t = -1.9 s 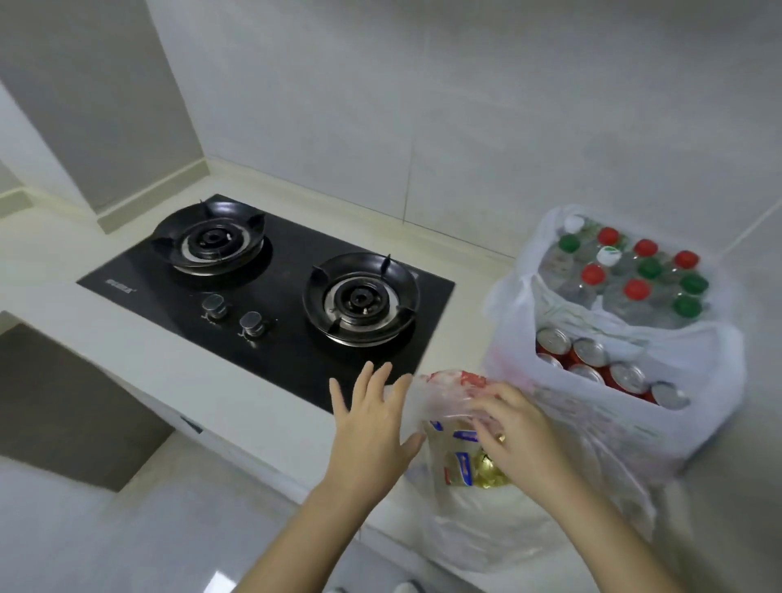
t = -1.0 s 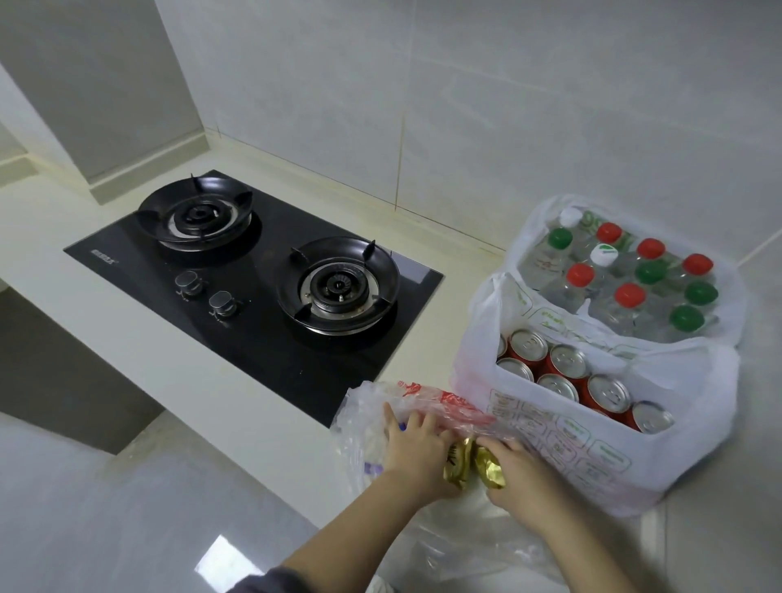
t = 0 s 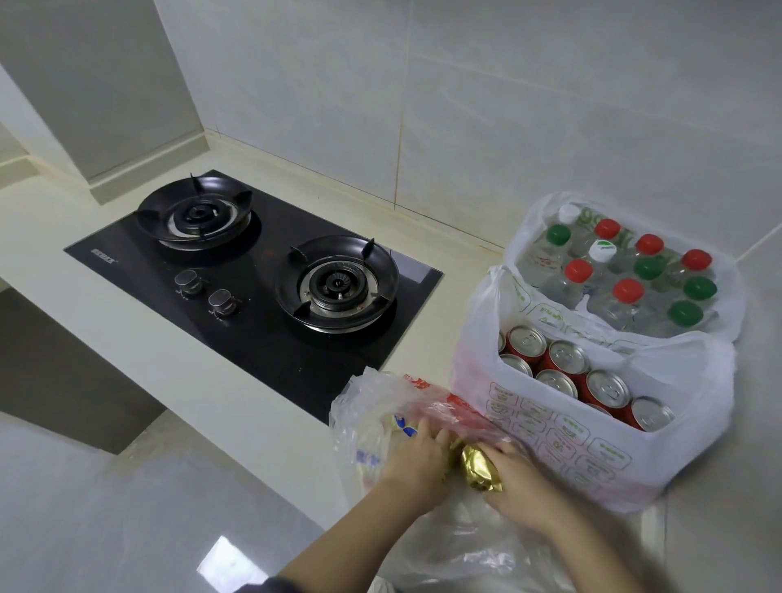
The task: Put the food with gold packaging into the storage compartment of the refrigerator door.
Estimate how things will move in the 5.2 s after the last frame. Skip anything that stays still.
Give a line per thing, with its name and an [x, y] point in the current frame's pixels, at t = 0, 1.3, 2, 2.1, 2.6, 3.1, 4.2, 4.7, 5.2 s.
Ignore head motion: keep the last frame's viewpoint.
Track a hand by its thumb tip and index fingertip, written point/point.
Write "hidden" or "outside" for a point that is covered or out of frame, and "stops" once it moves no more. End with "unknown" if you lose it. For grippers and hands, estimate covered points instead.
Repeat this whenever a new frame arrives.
gold foil pouch: [455, 450] [385, 403] [298, 406] [263, 412] outside hidden hidden hidden hidden
gold foil pouch: [480, 468] [471, 383] [374, 368] [349, 365] outside hidden hidden hidden hidden
left hand: [445, 473]/[443, 441] [402, 408]/[412, 392] [319, 404]/[321, 392] [275, 413]/[286, 402] outside unknown
right hand: [481, 487]/[463, 431] [463, 398]/[463, 383] [367, 372]/[359, 364] [339, 363]/[334, 357] outside unknown

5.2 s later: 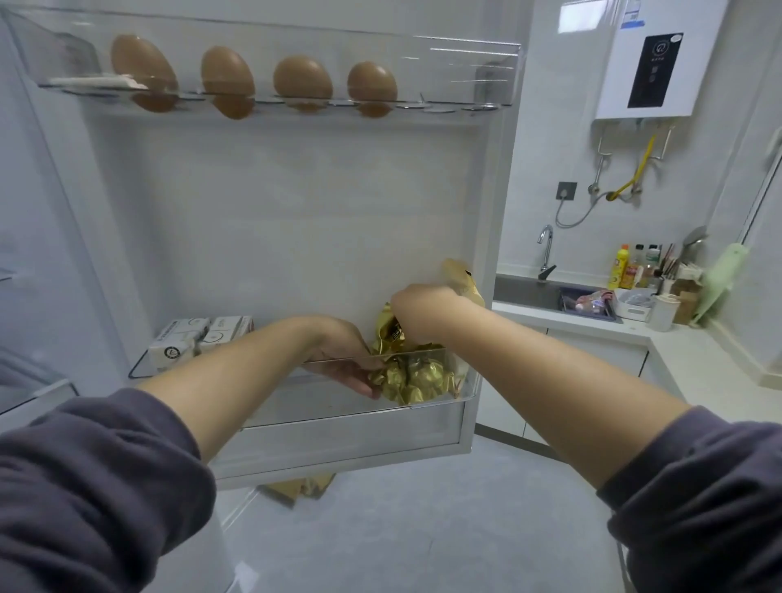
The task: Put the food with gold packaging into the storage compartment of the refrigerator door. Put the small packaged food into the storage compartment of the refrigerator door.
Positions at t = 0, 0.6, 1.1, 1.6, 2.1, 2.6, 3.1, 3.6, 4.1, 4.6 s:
gold foil pouch: [392, 328] [386, 334] [387, 333] [379, 336] [406, 337] stops
left hand: [377, 368]/[377, 381] [374, 367]/[358, 377] [376, 370]/[364, 375] [361, 364]/[342, 374] [405, 315]/[363, 252] outside/[756, 424] outside unknown
right hand: [417, 322]/[417, 324] [401, 342]/[416, 331] [407, 342]/[396, 318] [395, 336]/[392, 306] [435, 309]/[433, 239] outside outside unknown

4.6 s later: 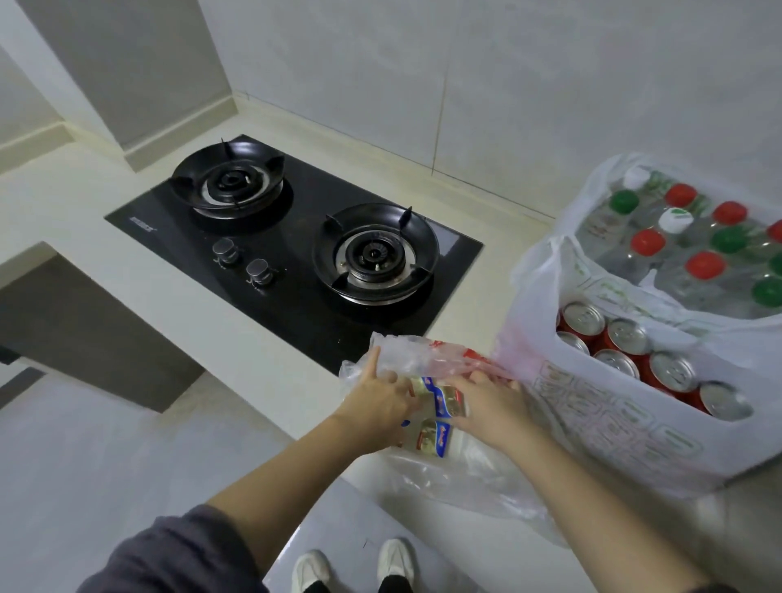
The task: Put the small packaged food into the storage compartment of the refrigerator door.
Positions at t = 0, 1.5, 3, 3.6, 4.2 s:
small blue and gold butter pack: [415, 388] [372, 374] hidden hidden hidden
small blue and gold butter pack: [448, 401] [419, 390] hidden hidden hidden
left hand: [405, 422]/[415, 395] [392, 378]/[378, 375] unknown
right hand: [436, 417]/[440, 376] [422, 394]/[424, 391] unknown

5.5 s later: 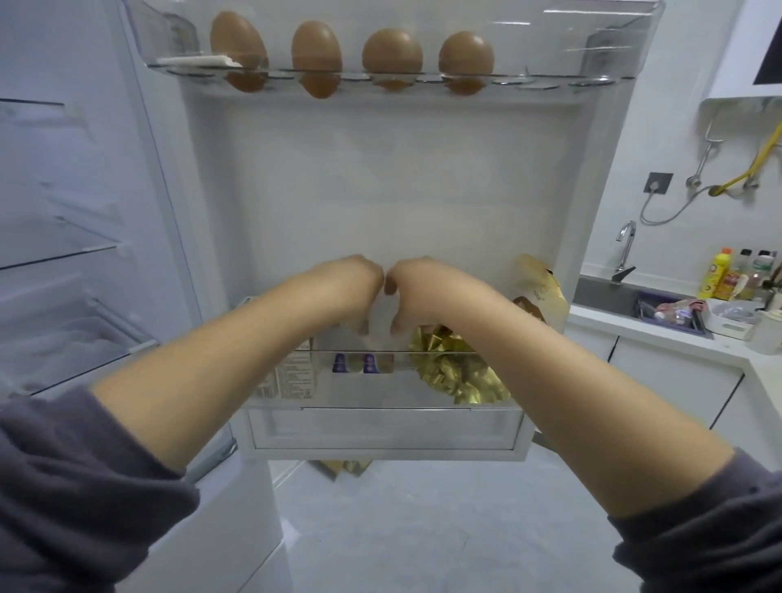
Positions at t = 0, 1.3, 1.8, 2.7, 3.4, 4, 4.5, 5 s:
left hand: [362, 333]/[364, 297] outside unknown
right hand: [397, 330]/[393, 298] outside unknown

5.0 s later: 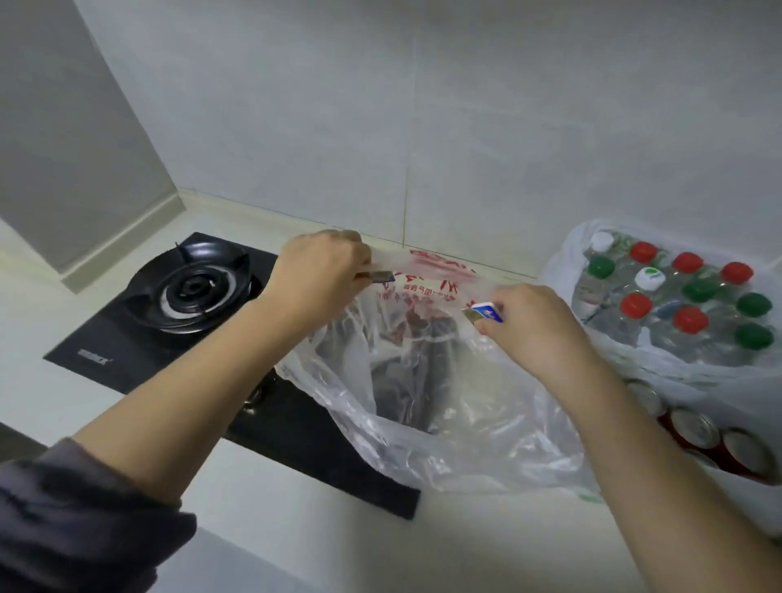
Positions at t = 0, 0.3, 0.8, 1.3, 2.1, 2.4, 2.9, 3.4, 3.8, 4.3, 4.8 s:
small blue and gold butter pack: [376, 276] [369, 172] [384, 267] [382, 266] [389, 259] [381, 266] [359, 255] [161, 393] outside hidden hidden
small blue and gold butter pack: [483, 313] [471, 204] [449, 283] [450, 286] [432, 280] [435, 292] [423, 269] [283, 359] outside hidden hidden
clear plastic bag with red print: [434, 379] [411, 251] [419, 295] [414, 284] [417, 268] [416, 270] [408, 278] [408, 278] [408, 278] hidden hidden
left hand: [379, 269]/[354, 266] [362, 162]/[343, 159] [369, 260]/[371, 260] [380, 267]/[380, 263] [385, 261]/[378, 262] [377, 267]/[369, 266] [359, 261]/[354, 270] [158, 396]/[192, 394] outside unknown
right hand: [477, 315]/[496, 324] [473, 201]/[476, 195] [461, 279]/[457, 278] [445, 291]/[450, 291] [423, 280]/[419, 279] [431, 293]/[433, 292] [415, 273]/[414, 272] [279, 357]/[262, 355] outside unknown

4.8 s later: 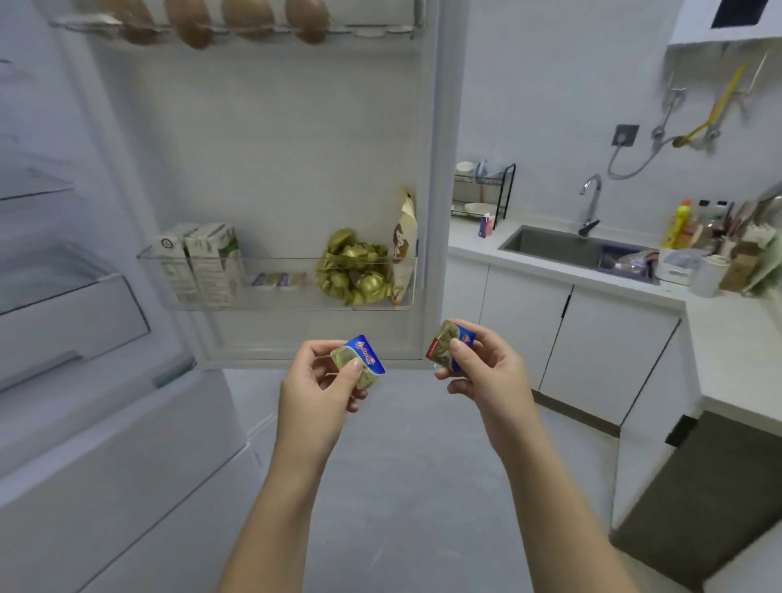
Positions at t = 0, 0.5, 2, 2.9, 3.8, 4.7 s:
small blue and gold butter pack: [357, 362] [258, 218] [267, 295] [260, 298] hidden hidden
small blue and gold butter pack: [450, 346] [329, 206] [287, 293] [288, 297] hidden hidden
left hand: [355, 362]/[349, 350] [257, 220]/[263, 204] [279, 279]/[287, 274] [276, 265]/[281, 260] [693, 488]/[652, 399] unknown
right hand: [453, 344]/[447, 326] [335, 205]/[333, 197] [297, 283]/[298, 280] [298, 262]/[300, 260] [759, 531]/outside unknown

